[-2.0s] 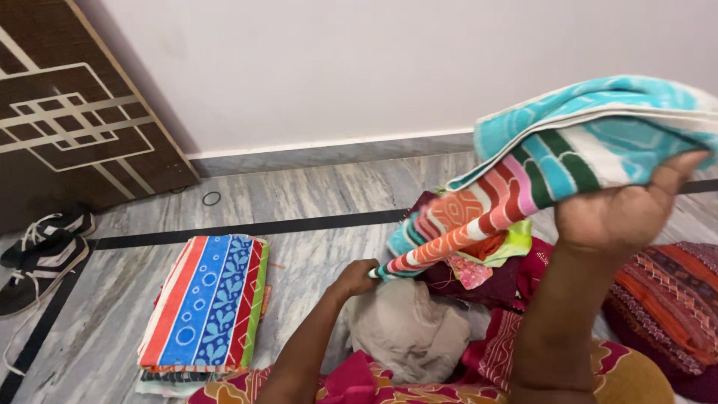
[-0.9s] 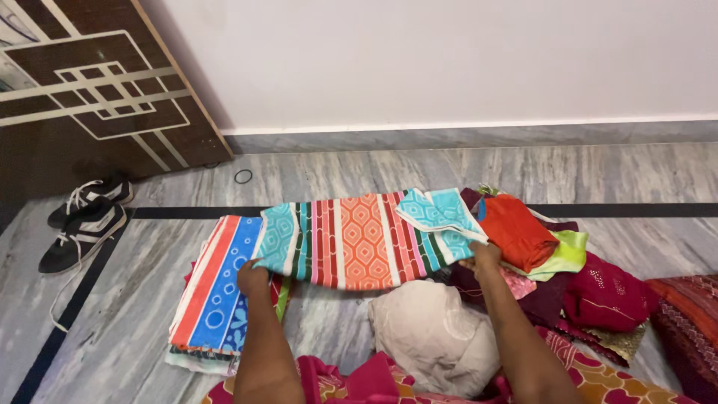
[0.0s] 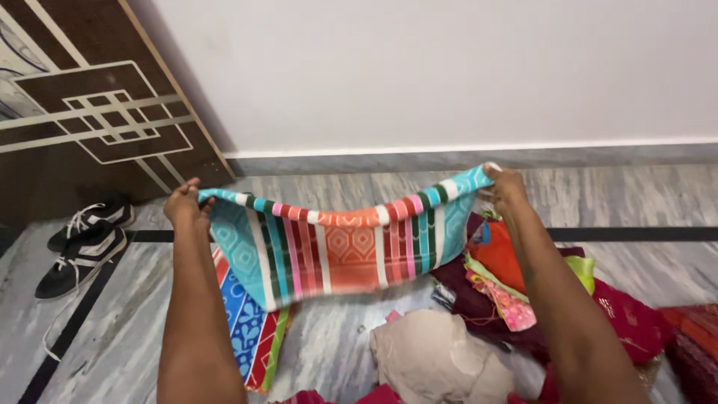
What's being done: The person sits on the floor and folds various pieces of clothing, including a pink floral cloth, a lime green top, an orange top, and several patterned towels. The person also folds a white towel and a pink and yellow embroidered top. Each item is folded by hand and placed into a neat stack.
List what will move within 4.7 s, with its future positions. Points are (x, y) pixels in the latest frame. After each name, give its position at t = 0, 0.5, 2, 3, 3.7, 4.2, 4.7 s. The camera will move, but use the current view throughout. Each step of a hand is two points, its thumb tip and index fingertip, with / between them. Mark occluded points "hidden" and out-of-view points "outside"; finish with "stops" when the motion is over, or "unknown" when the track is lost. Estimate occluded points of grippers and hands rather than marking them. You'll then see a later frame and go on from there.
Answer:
turquoise and coral striped towel: (350, 247) (365, 244) (391, 256) (351, 265) (327, 256) (233, 314) (223, 316)
orange top with blue trim: (500, 254) (500, 254) (500, 254) (500, 254) (500, 254) (500, 254) (526, 258)
left hand: (191, 181)/(194, 176) (242, 275)/(237, 274) (377, 317)/(364, 307) (343, 293)/(319, 281) (315, 234)/(317, 230) (205, 325)/(164, 301) (275, 280)/(263, 253)
right hand: (487, 162)/(485, 165) (497, 233)/(494, 234) (467, 249)/(466, 249) (383, 303)/(384, 279) (365, 265)/(361, 251) (333, 310)/(323, 289) (481, 270)/(491, 240)

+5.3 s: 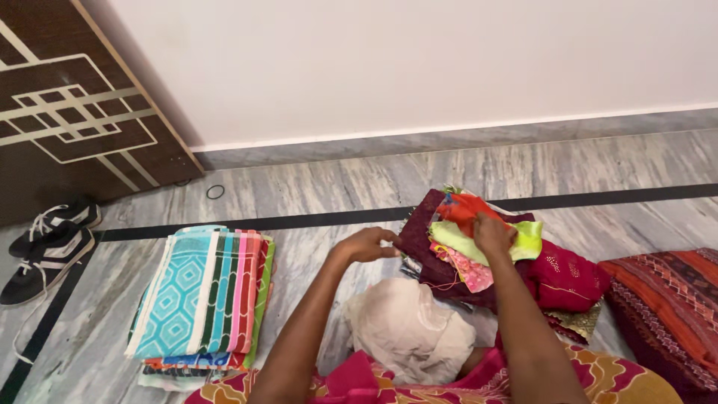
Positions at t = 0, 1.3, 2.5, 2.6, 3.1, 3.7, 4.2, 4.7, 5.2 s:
orange top with blue trim: (469, 213) (398, 189) (354, 217) (354, 217) (379, 244) (374, 240) (373, 244) (375, 257) (372, 249)
left hand: (400, 253)/(400, 239) (358, 180)/(375, 174) (343, 183)/(348, 166) (342, 183)/(346, 165) (403, 223)/(385, 200) (359, 197)/(365, 200) (375, 201)/(377, 195) (377, 201)/(378, 196) (375, 213)/(375, 199)
right hand: (473, 220)/(475, 214) (438, 180)/(426, 170) (379, 215)/(373, 208) (382, 213)/(377, 210) (390, 200)/(385, 202) (390, 206)/(387, 203) (395, 192)/(390, 194) (386, 205)/(376, 197) (389, 204)/(382, 197)

